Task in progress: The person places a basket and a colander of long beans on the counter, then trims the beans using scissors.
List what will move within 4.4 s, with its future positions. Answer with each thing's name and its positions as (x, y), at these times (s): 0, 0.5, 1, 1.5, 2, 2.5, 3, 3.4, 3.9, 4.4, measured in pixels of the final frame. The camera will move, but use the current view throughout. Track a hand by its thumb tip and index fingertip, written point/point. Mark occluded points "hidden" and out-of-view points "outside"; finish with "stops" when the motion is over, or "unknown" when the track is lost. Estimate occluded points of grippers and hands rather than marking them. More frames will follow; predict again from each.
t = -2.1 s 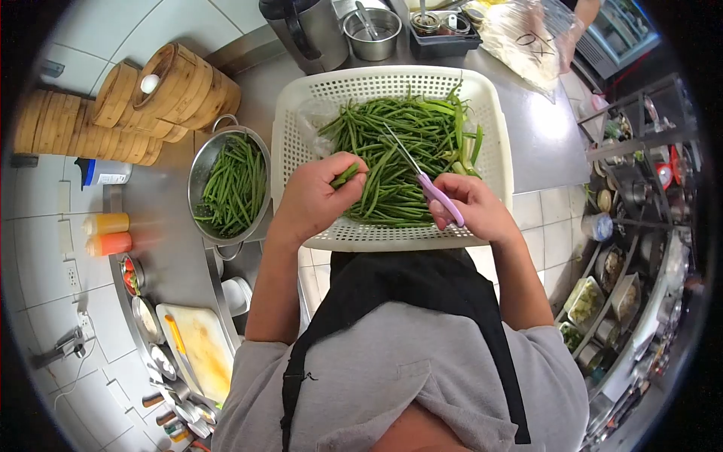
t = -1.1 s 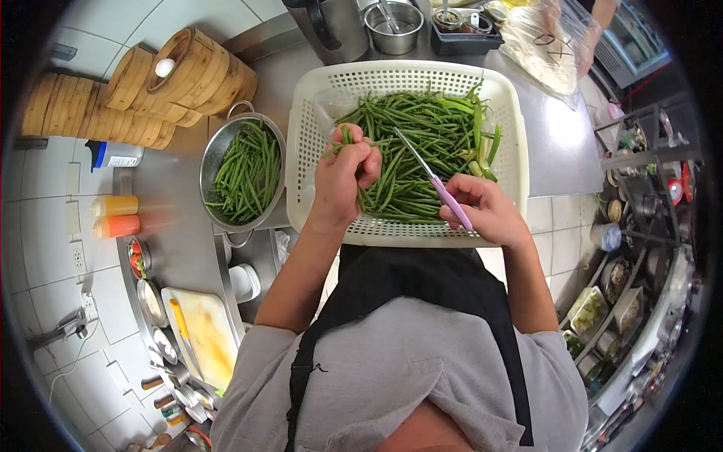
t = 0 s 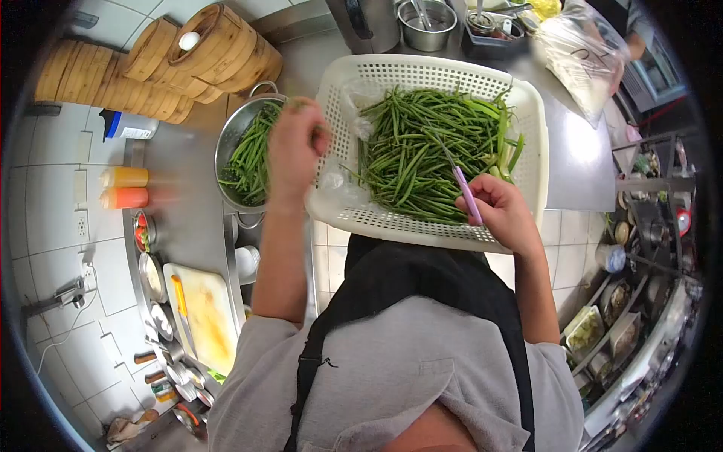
pink-handled scissors: (456, 172) (454, 173) (454, 171) (476, 149) (470, 157) (472, 156) (463, 164) (465, 163) (461, 160) (467, 158)
handful of green beans: hidden hidden hidden (424, 108) (412, 136) (403, 107) (406, 112) (410, 121) (421, 134) (379, 94)
left hand: (311, 105)/(320, 113) (343, 104)/(333, 96) (382, 110)/(375, 106) (418, 121)/(400, 127) (417, 126)/(426, 142) (407, 109)/(416, 110) (411, 114)/(417, 116) (420, 122)/(421, 124) (433, 137)/(433, 139) (390, 91)/(400, 94)
right hand: (461, 195)/(465, 199) (458, 196)/(463, 199) (462, 192)/(465, 196) (473, 172)/(474, 178) (464, 182)/(470, 186) stops

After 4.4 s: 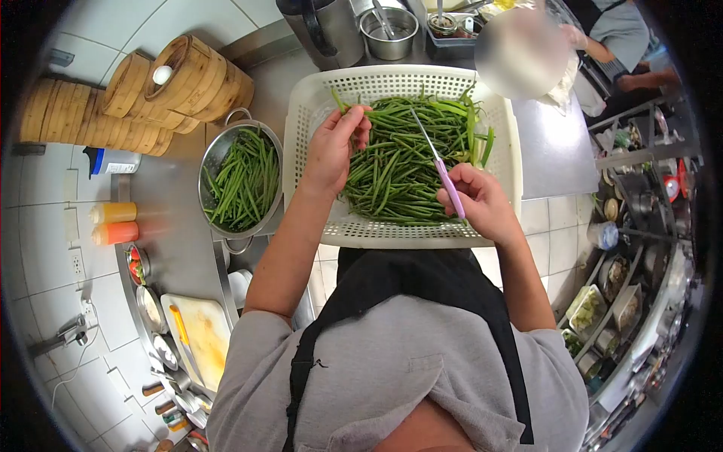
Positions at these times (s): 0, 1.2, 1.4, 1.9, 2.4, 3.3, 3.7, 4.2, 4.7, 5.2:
pink-handled scissors: (438, 163) (435, 169) (423, 183) (425, 175) (430, 167) (427, 166) (429, 165) (435, 155) (441, 151) (437, 161)
handful of green beans: (346, 111) (344, 120) (344, 114) (360, 122) (373, 114) (366, 116) (365, 121) (304, 130) (364, 141) (350, 155)
left hand: (356, 107)/(367, 108) (337, 105)/(357, 98) (330, 104)/(350, 91) (341, 109)/(360, 89) (353, 111)/(371, 94) (347, 106)/(369, 88) (346, 110)/(367, 94) (311, 120)/(320, 111) (369, 142)/(359, 137) (359, 160)/(354, 161)
right hand: (437, 189)/(446, 191) (440, 191)/(444, 188) (428, 208)/(440, 204) (435, 202)/(441, 191) (435, 193)/(438, 187) (429, 197)/(441, 190) (433, 194)/(442, 191) (439, 179)/(447, 185) (448, 173)/(452, 180) (436, 185)/(442, 188)

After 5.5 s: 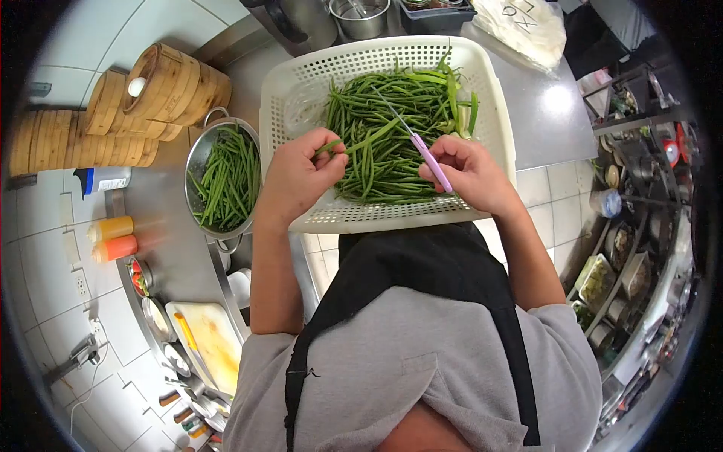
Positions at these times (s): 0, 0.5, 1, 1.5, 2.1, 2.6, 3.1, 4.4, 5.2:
handful of green beans: (341, 147) (354, 147) (312, 116) (339, 123) (358, 151) (344, 118) (361, 133) (339, 129) (341, 140)
left hand: (343, 157)/(337, 152) (360, 153)/(350, 153) (314, 108)/(319, 104) (344, 115)/(349, 118) (365, 155)/(347, 155) (355, 128)/(361, 134) (374, 140)/(379, 142) (339, 117)/(348, 113) (350, 151)/(337, 151)

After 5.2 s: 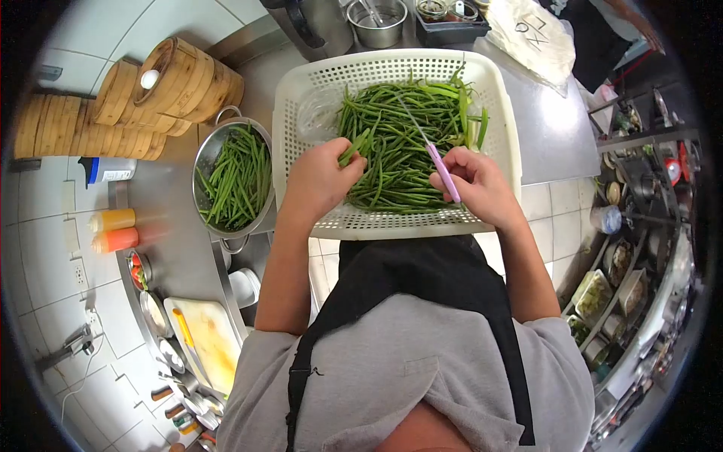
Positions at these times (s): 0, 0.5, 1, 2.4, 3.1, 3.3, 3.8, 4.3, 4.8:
pink-handled scissors: (430, 147) (426, 156) (432, 148) (427, 146) (426, 147) (425, 146) (416, 166) (416, 158) (418, 159)
handful of green beans: (355, 148) (383, 159) (348, 130) (344, 130) (364, 151) (380, 180) (334, 133) (358, 142) (361, 146)
left hand: (363, 159)/(349, 158) (386, 166)/(375, 158) (368, 141)/(369, 138) (360, 127)/(348, 151) (376, 156)/(361, 166) (385, 181)/(375, 174) (366, 133)/(363, 134) (384, 146)/(386, 150) (382, 151)/(378, 152)
right hand: (433, 173)/(444, 175) (428, 182)/(439, 184) (431, 176)/(440, 177) (429, 174)/(437, 177) (426, 173)/(438, 179) (425, 173)/(437, 178) (421, 192)/(432, 192) (423, 184)/(432, 187) (423, 185)/(434, 187)

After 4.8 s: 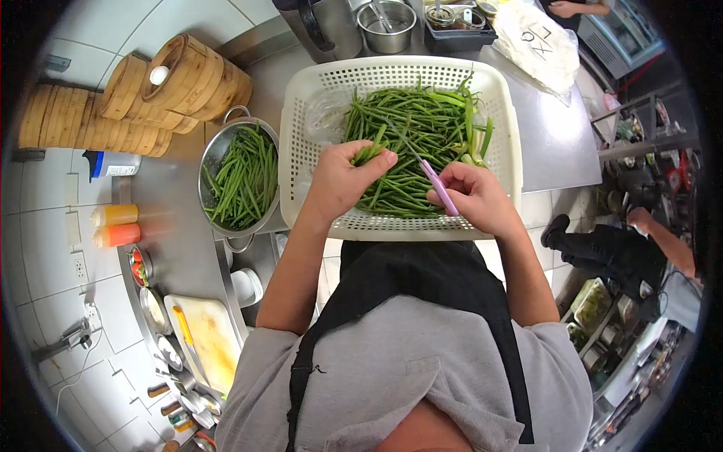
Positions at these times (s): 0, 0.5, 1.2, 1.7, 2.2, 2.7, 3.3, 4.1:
pink-handled scissors: (425, 165) (420, 168) (423, 167) (422, 165) (425, 156) (433, 150) (429, 163) (424, 160)
handful of green beans: (369, 150) (369, 144) (333, 134) (343, 139) hidden hidden hidden hidden
left hand: (390, 156)/(386, 157) (391, 151)/(389, 149) (352, 123)/(359, 122) (363, 128)/(370, 133) (261, 140)/(244, 128) (384, 163)/(377, 156) (349, 116)/(347, 116) (350, 119)/(353, 115)
right hand: (429, 190)/(439, 193) (429, 190)/(435, 194) (425, 196)/(435, 191) (427, 190)/(438, 192) (432, 181)/(438, 187) (435, 177)/(444, 183) (427, 189)/(438, 188) (428, 186)/(438, 189)

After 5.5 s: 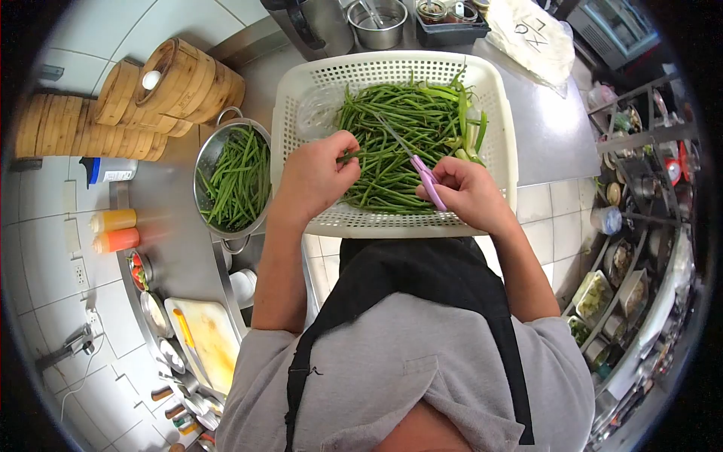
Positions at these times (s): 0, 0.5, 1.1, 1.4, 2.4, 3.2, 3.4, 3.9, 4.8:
pink-handled scissors: (415, 160) (421, 157) (418, 161) (419, 152) (423, 157) (421, 152) (426, 155) (422, 155) (437, 135)
handful of green beans: (352, 155) (332, 131) (367, 146) (318, 122) (356, 142) (363, 136) (341, 129) (365, 144) (365, 143)
left hand: (353, 159)/(349, 148) (351, 135)/(347, 128) (382, 132)/(384, 133) (324, 104)/(334, 120) (367, 131)/(361, 122) (370, 133)/(371, 123) (350, 119)/(350, 109) (373, 131)/(378, 122) (378, 146)/(370, 139)
right hand: (421, 186)/(433, 188) (424, 182)/(434, 182) (421, 192)/(435, 187) (424, 183)/(437, 183) (424, 183)/(434, 184) (424, 181)/(437, 184) (424, 182)/(434, 182) (422, 186)/(434, 183) (431, 161)/(443, 168)

